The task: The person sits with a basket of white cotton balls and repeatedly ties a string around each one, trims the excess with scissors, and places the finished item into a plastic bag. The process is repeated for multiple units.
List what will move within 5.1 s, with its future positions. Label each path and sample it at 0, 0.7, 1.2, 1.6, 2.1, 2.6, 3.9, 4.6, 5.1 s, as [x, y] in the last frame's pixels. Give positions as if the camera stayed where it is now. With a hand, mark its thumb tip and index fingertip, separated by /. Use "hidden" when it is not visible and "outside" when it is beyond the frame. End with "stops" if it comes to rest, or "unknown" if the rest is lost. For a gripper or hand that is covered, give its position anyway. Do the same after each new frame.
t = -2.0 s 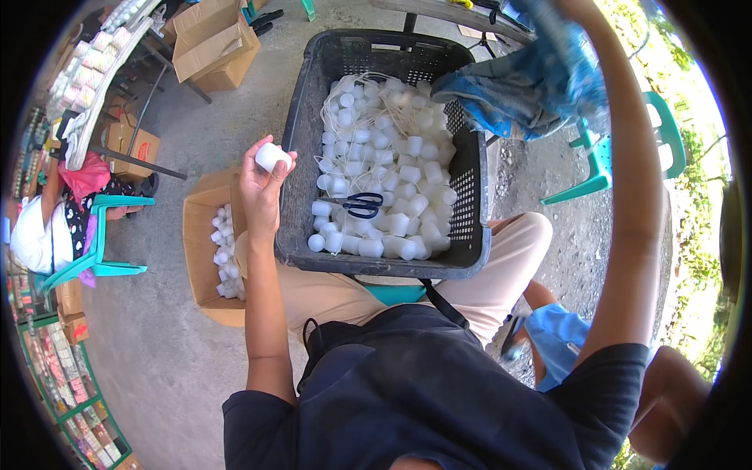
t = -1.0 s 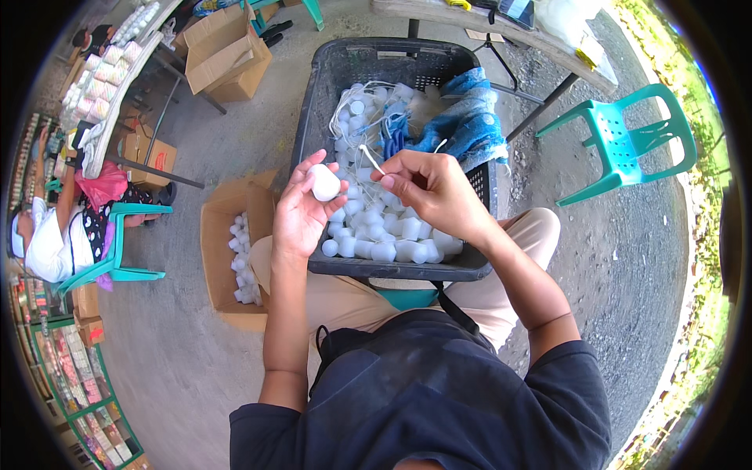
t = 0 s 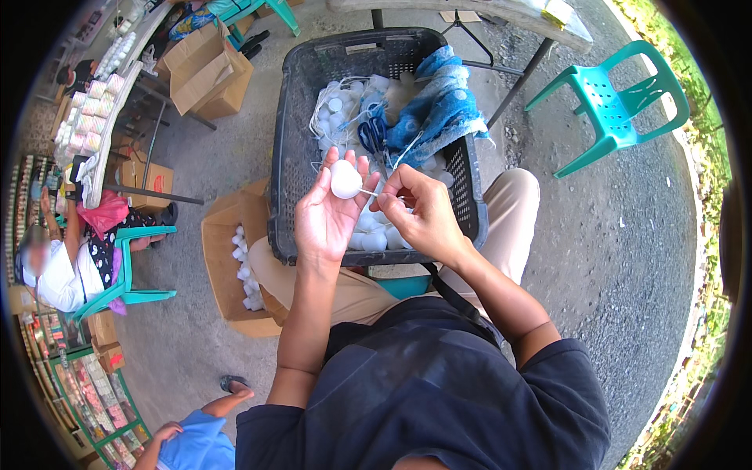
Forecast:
small white cylindrical candle: [344, 180] [336, 184] [333, 187] [331, 187] [336, 184] [342, 189] [368, 200] [316, 202] [344, 185]
white wick string: [374, 194] [369, 197] [362, 195] [368, 199] [371, 194] [368, 197] [387, 158] [334, 197] [376, 187]
left hand: [320, 167]/[334, 149] [318, 178]/[324, 156] [331, 186]/[322, 166] [324, 190]/[313, 169] [327, 189]/[316, 164] [347, 197]/[327, 174] [383, 218]/[349, 186] [328, 191]/[333, 191] [349, 175]/[356, 161]
right hand: [382, 200]/[389, 198] [374, 200]/[379, 200] [366, 202]/[370, 198] [370, 208]/[381, 196] [373, 204]/[378, 198] [369, 202]/[376, 202] [377, 200]/[375, 201] [341, 207]/[347, 207] [383, 195]/[382, 198]

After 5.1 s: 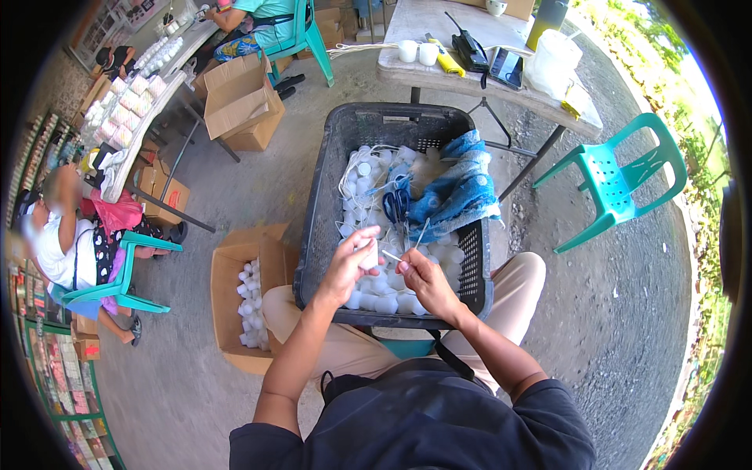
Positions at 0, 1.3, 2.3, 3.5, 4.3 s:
small white cylindrical candle: [367, 253] hidden [362, 232] stops
white wick string: [396, 258] [408, 260] [394, 256] [382, 245] [386, 252]
drink cup with straw in a plastic bag: [552, 63] [552, 63] [552, 56] [470, 357] [472, 365]
left hand: [373, 245]/[380, 231] [401, 240]/[398, 244] [351, 217]/[356, 216] stops
right hand: [402, 267]/[400, 270] [414, 274]/[413, 273] [539, 55]/[573, 64] [452, 394]/[516, 390] [457, 372]/[513, 367]

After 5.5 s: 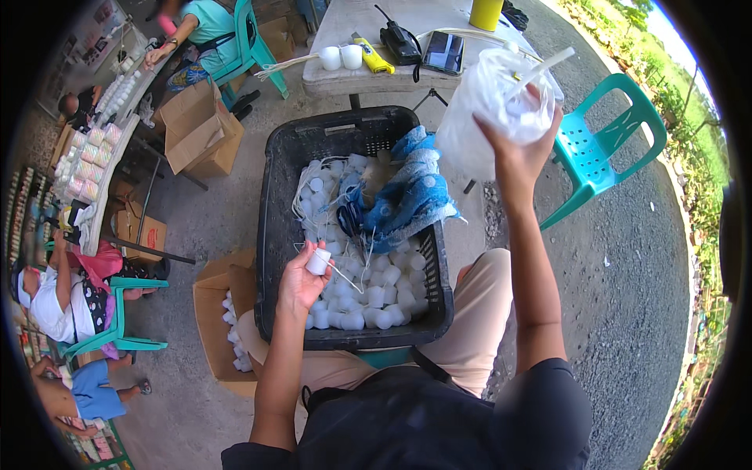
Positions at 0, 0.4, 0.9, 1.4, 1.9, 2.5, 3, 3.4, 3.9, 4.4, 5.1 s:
small white cylindrical candle: [318, 261] [322, 258] [345, 212] [354, 214] [361, 205] [349, 239] [336, 249] [331, 242] [330, 240] [330, 242] [323, 254]
white wick string: [350, 282] [354, 278] [353, 264] hidden hidden hidden [371, 266] hidden hidden hidden [372, 250]
drink cup with straw in a plastic bag: [499, 108] [508, 34] [501, 41] stops
long thin metal rod: hidden hidden hidden hidden hidden [315, 175] [375, 172] [392, 196] [395, 214] [385, 243] [346, 290]
left hand: [306, 242]/[313, 245] [311, 239]/[317, 241] [352, 219]/[352, 186] [201, 110]/[210, 119] [216, 114]/[220, 109] [349, 223]/[354, 228] [328, 232]/[342, 225] [313, 226]/[331, 228] [310, 226]/[328, 227] [312, 226]/[325, 228] [306, 226]/[315, 231]
right hand: [472, 126]/[532, 95] [487, 35]/[537, 33] [354, 186]/[345, 187] [341, 216]/[355, 205] [345, 212]/[362, 195] [357, 206]/[343, 215] [352, 208]/[343, 223] [349, 225]/[360, 228] [349, 232]/[356, 231] [336, 248]/[338, 232] [352, 286]/[352, 282]

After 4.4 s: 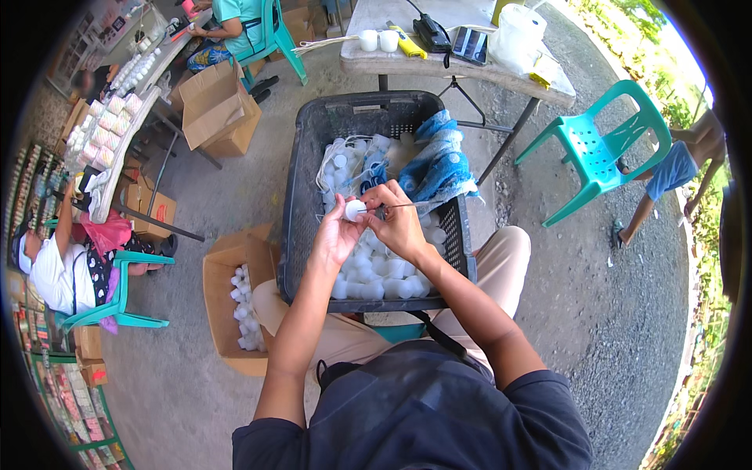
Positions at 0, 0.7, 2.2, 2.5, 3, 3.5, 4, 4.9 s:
small white cylindrical candle: [355, 210] [349, 219] [338, 239] [338, 215] [343, 232] [340, 231] [340, 238] [337, 244]
white wick string: hidden [400, 215] [424, 132] [382, 173] [370, 216] [367, 237] [366, 240] [367, 249]
long thin metal rod: [417, 203] [379, 245] [432, 9] [398, 17] [398, 17] hidden hidden hidden
left hand: [339, 194]/[351, 197] [335, 191]/[343, 198] [329, 211]/[346, 211] [368, 204]/[362, 190] [342, 197]/[346, 206] [319, 215]/[334, 213] [317, 222]/[334, 220] [330, 247]/[324, 223]
right hand: [364, 213]/[368, 197] [378, 249]/[378, 247] [437, 22]/[456, 22] [418, 125]/[376, 132] [371, 225]/[374, 225] [378, 242]/[383, 240] [374, 246]/[381, 243] [372, 258]/[377, 252]

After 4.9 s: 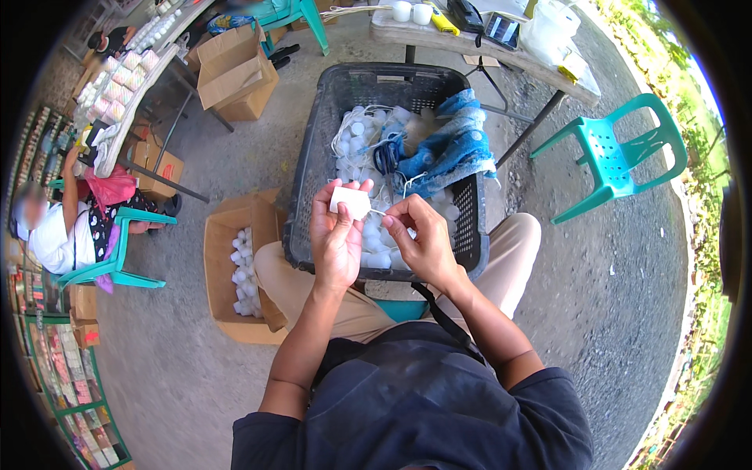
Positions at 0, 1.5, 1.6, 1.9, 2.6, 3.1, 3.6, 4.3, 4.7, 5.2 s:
small white cylindrical candle: [350, 203] hidden hidden hidden hidden [385, 237] [360, 154] [340, 205] [319, 202] [365, 202]
blue-handled scissors: [388, 164] [388, 164] [388, 164] [388, 164] [388, 164] [388, 164] [388, 164] [383, 163] [393, 162] [472, 166]
white wick string: [381, 213] [387, 195] [386, 195] [385, 194] [388, 200] [391, 200] [332, 141] [365, 213] [346, 220] hidden
left hand: [343, 205]/[339, 181] [383, 200]/[384, 204] [382, 201]/[381, 205] [385, 203]/[380, 204] [389, 205]/[381, 207] [384, 200]/[389, 205] [341, 152]/[355, 132] [340, 208]/[346, 193] [331, 206]/[323, 189] [373, 213]/[365, 193]
right hand: [384, 221]/[390, 216] [397, 208]/[401, 202] [394, 207]/[400, 200] [391, 204]/[397, 197] [392, 205]/[391, 206] [394, 216]/[400, 213] [372, 171]/[379, 167] [386, 165]/[384, 168] [402, 174]/[401, 165] [428, 182]/[427, 168]

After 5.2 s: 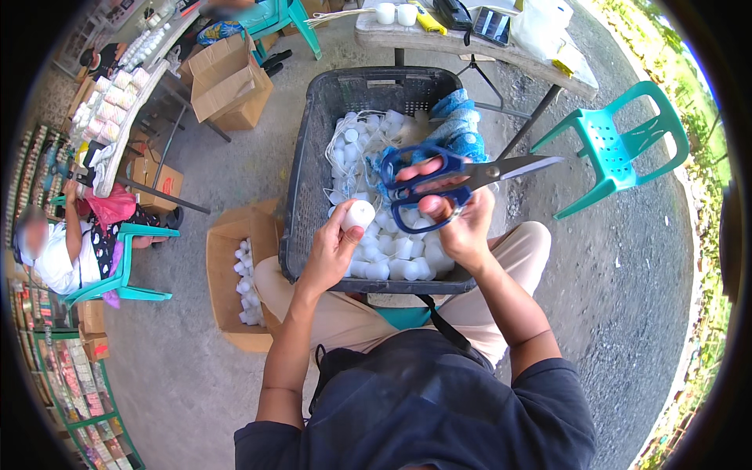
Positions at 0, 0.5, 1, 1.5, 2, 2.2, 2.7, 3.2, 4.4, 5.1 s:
small white cylindrical candle: [358, 216] [372, 222] [364, 225] [368, 226] [311, 190] [314, 200] [301, 228] [223, 263] hidden hidden
blue and white towel: [454, 134] [454, 134] [454, 134] [454, 134] [454, 134] [454, 134] [454, 134] [454, 134] [454, 134] [474, 156]
blue-handled scissors: [463, 179] [440, 210] [421, 221] [419, 217] [372, 248] [370, 246] [403, 178] hidden hidden hidden
white wick string: hidden hidden hidden hidden [346, 205] [349, 205] [364, 235] [368, 188] [457, 193] hidden
small white cylindrical candle: hidden hidden hidden hidden hidden hidden hidden hidden [404, 246] [394, 155]
left hand: [367, 228]/[359, 205] [380, 234]/[371, 207] [374, 239]/[365, 209] [373, 242]/[367, 213] [301, 196]/[314, 171] [303, 209]/[319, 182] [279, 227]/[314, 222] [214, 257]/[225, 258] [405, 260]/[404, 239] [379, 149]/[396, 148]
right hand: [417, 199]/[416, 183] [413, 225]/[412, 209] [395, 243]/[394, 226] [395, 237]/[393, 218] [373, 249]/[357, 274] [374, 240]/[360, 269] [409, 176]/[418, 165] [388, 184]/[393, 181] [494, 166]/[481, 176] [489, 142]/[477, 129]

